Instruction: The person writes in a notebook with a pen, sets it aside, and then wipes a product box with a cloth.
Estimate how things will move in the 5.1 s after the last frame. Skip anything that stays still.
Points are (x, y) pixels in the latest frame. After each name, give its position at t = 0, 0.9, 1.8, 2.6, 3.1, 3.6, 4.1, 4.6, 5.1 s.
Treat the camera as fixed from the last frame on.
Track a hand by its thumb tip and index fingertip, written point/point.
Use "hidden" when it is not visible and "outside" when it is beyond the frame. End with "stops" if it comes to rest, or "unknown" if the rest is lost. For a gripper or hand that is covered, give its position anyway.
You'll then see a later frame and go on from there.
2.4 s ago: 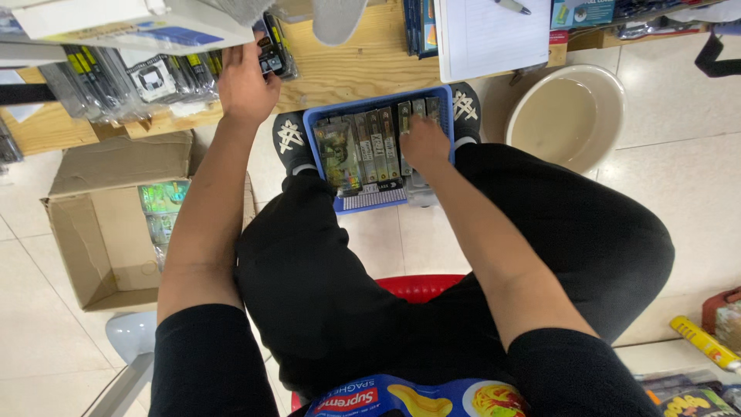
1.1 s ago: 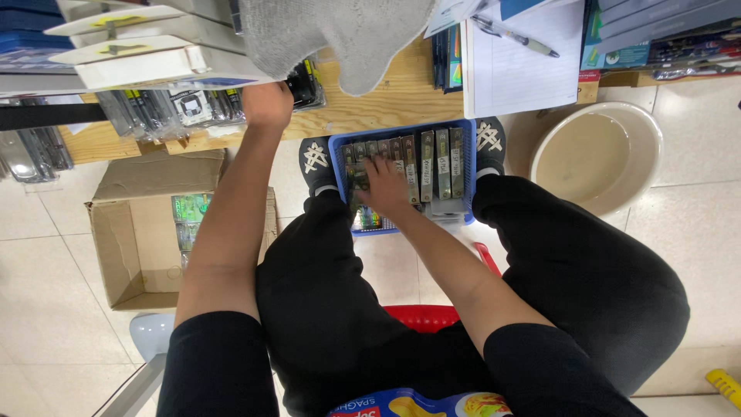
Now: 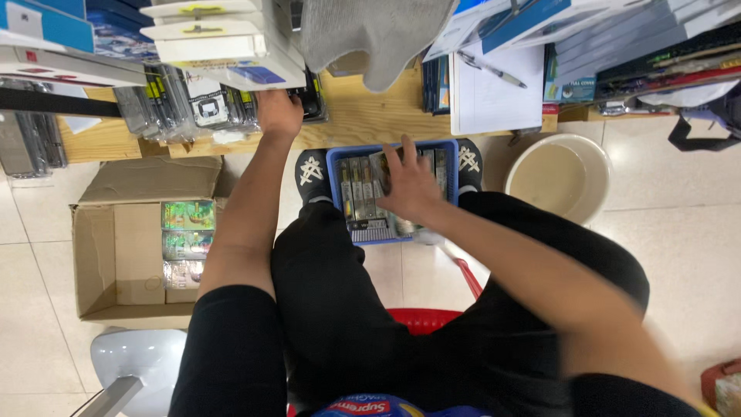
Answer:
green holographic product box: (394, 195) (475, 250) (496, 260) (579, 236) (532, 275) (517, 260) (522, 271) (485, 239) (411, 226)
gray cloth: (373, 32) (373, 32) (373, 32) (373, 32) (373, 32) (373, 32) (382, 43) (475, 67) (423, 175)
left hand: (297, 96)/(282, 83) (297, 80)/(293, 81) (279, 214)/(283, 206) (559, 284)/(572, 257) (560, 330)/(528, 259) (563, 341)/(558, 252) (551, 337)/(565, 246) (509, 288)/(509, 198) (405, 174)/(416, 122)
right hand: (378, 206)/(388, 149) (473, 271)/(503, 194) (520, 269)/(521, 186) (534, 234)/(568, 202) (507, 233)/(470, 192) (428, 48)/(445, 47) (421, 18)/outside (552, 59)/(541, 33) (456, 202)/(464, 166)

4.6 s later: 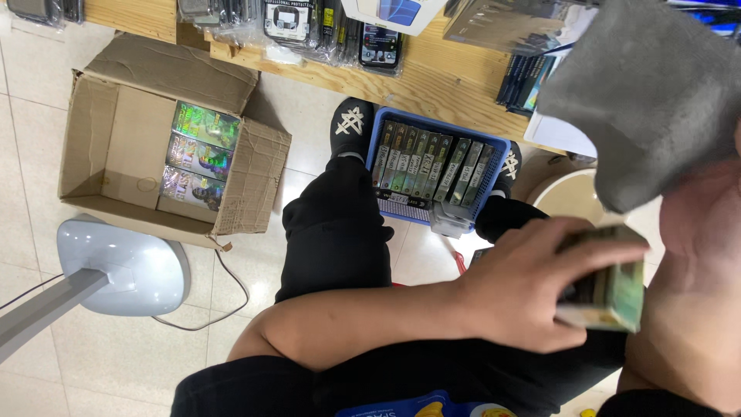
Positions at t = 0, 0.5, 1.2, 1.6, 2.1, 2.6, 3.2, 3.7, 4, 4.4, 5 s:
green holographic product box: (585, 281) (529, 246) (502, 245) (503, 273) (506, 178) (504, 194) (525, 226) (499, 156) (508, 231) (537, 255) (568, 256)
gray cloth: (648, 102) (599, 211) (577, 193) (575, 208) (495, 249) (548, 208) (606, 144) (514, 219) (582, 192) (642, 169) (675, 258)
left hand: (581, 332)/(641, 256) (557, 200)/(567, 140) (537, 190)/(552, 152) (544, 198)/(581, 221) (486, 112)/(539, 118) (493, 131)/(541, 142) (564, 163)/(535, 134) (504, 106)/(525, 96) (547, 164)/(568, 141) (599, 248)/(592, 152) (554, 299)/(586, 206)
right hand: outside/(717, 87) (606, 249)/(619, 211) (521, 277)/(540, 208) (507, 276)/(527, 214) (438, 322)/(433, 274) (496, 264)/(503, 211) (632, 168)/(614, 153) (470, 275)/(486, 222) (543, 237)/(572, 172) (686, 194)/(631, 137) (701, 336)/(625, 218)

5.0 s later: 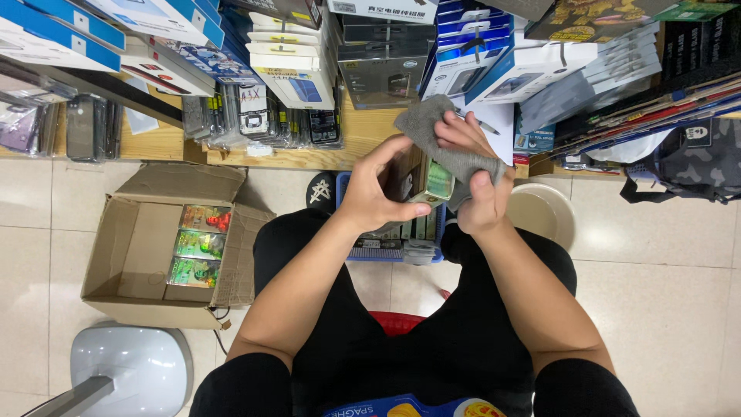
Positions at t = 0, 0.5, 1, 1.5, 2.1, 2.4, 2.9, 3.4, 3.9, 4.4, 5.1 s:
green holographic product box: (426, 183) (426, 183) (413, 173) (385, 148) (438, 187) (403, 155) (442, 121) (435, 125) (435, 123) (418, 132) (415, 190)
gray cloth: (452, 145) (454, 145) (460, 132) (433, 184) (464, 132) (443, 155) (478, 166) (490, 163) (483, 166) (471, 147) (447, 170)
left hand: (429, 216)/(422, 148) (431, 223)/(429, 150) (379, 135)/(415, 140) (354, 119)/(363, 124) (420, 147)/(424, 149) (379, 119)/(389, 130) (370, 141)/(352, 135) (346, 138)/(311, 124) (376, 156)/(369, 149) (398, 143)/(395, 130) (435, 189)/(403, 156)
right hand: (485, 184)/(438, 144) (487, 163)/(438, 137) (466, 149)/(473, 138) (436, 161)/(420, 146) (466, 140)/(460, 116) (430, 154)/(432, 139) (472, 136)/(474, 135) (472, 138)/(475, 136) (470, 135)/(473, 133) (453, 162)/(457, 143) (451, 196)/(445, 154)

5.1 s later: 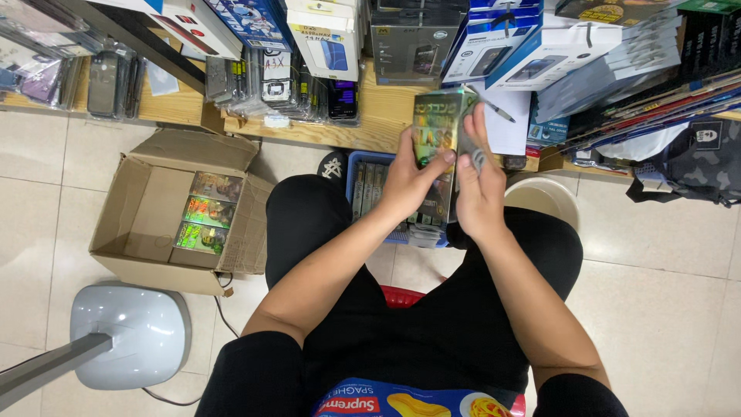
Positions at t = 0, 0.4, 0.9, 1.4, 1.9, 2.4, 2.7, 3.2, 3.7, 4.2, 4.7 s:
green holographic product box: (438, 156) (451, 145) (458, 136) (488, 162) (484, 168) (484, 161) (491, 161) (498, 161) (486, 152) (492, 154) (470, 143)
gray cloth: (472, 137) (486, 125) (491, 113) (516, 103) (510, 126) (503, 122) (509, 125) (519, 124) (525, 137) (520, 118) (521, 120)
left hand: (457, 156)/(426, 127) (462, 122)/(458, 119) (463, 95)/(478, 93) (487, 159)/(497, 126) (487, 166)/(492, 131) (489, 177)/(500, 140) (487, 178)/(496, 137) (493, 190)/(496, 125) (493, 186)/(488, 125) (493, 196)/(495, 126) (448, 132)/(475, 128)
right hand: (474, 160)/(471, 122) (504, 138)/(490, 104) (464, 187)/(472, 129) (550, 129)/(550, 82) (556, 156)/(519, 124) (540, 172)/(514, 139) (547, 154)/(511, 134) (556, 133)/(514, 117) (557, 175)/(524, 131) (554, 142)/(518, 114) (561, 130)/(531, 103)

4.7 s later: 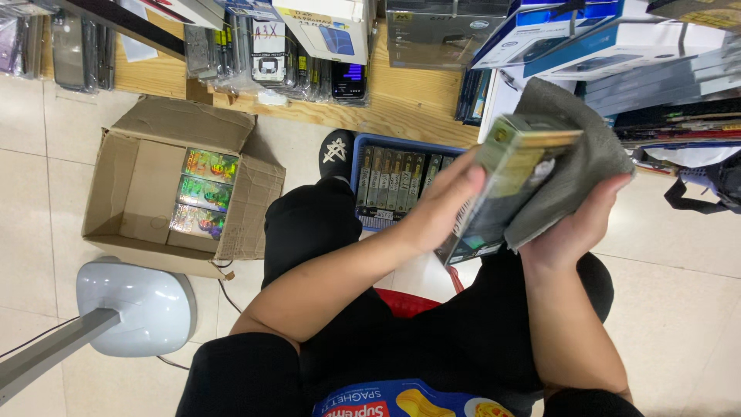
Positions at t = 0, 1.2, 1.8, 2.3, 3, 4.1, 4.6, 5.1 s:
green holographic product box: (504, 185) (456, 126) (474, 204) (442, 130) (464, 173) (460, 174) (403, 125) (460, 194)
gray cloth: (573, 160) (535, 158) (536, 141) (438, 205) (547, 140) (532, 141) (421, 205) (516, 149)
left hand: (478, 176)/(511, 160) (428, 97)/(442, 78) (496, 184)/(508, 133) (424, 107)/(422, 58) (479, 158)/(473, 132) (453, 120)/(482, 120) (364, 89)/(385, 60) (476, 154)/(462, 108)
right hand: (627, 188)/(590, 136) (539, 210)/(524, 160) (544, 176)/(550, 107) (440, 257)/(430, 206) (583, 164)/(557, 134) (574, 135)/(544, 120) (419, 262)/(409, 205) (538, 183)/(517, 135)

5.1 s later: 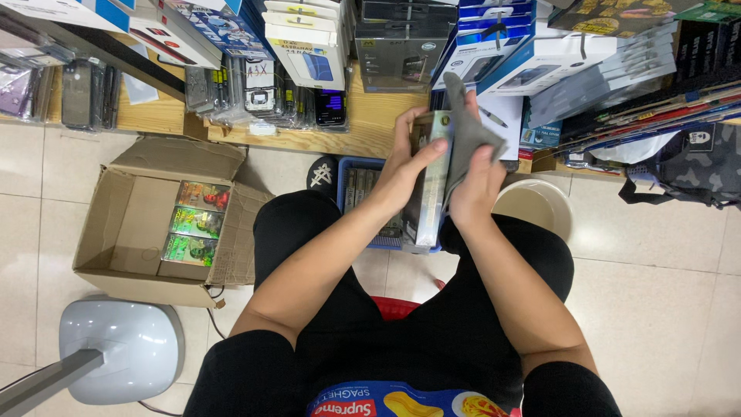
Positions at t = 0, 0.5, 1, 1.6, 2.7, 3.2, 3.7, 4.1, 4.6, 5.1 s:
green holographic product box: (428, 180) (369, 133) (368, 139) (432, 163) (537, 156) (531, 136) (503, 118) (445, 147) (409, 121) (433, 169)
gray cloth: (469, 137) (414, 154) (419, 154) (450, 179) (462, 190) (458, 176) (459, 149) (463, 199) (408, 158) (460, 119)
left hand: (435, 139)/(423, 111) (346, 98)/(375, 102) (332, 110)/(364, 107) (418, 136)/(424, 87) (347, 140)/(329, 113) (347, 138)/(324, 109) (388, 120)/(392, 113) (438, 157)/(424, 115) (384, 120)/(417, 135) (430, 162)/(440, 132)
right hand: (489, 161)/(469, 128) (391, 211)/(393, 161) (388, 208)/(393, 165) (445, 146)/(427, 155) (534, 191)/(513, 198) (502, 117)/(481, 132) (514, 106)/(491, 121) (477, 129)/(469, 145) (394, 227)/(395, 170) (456, 158)/(466, 106)

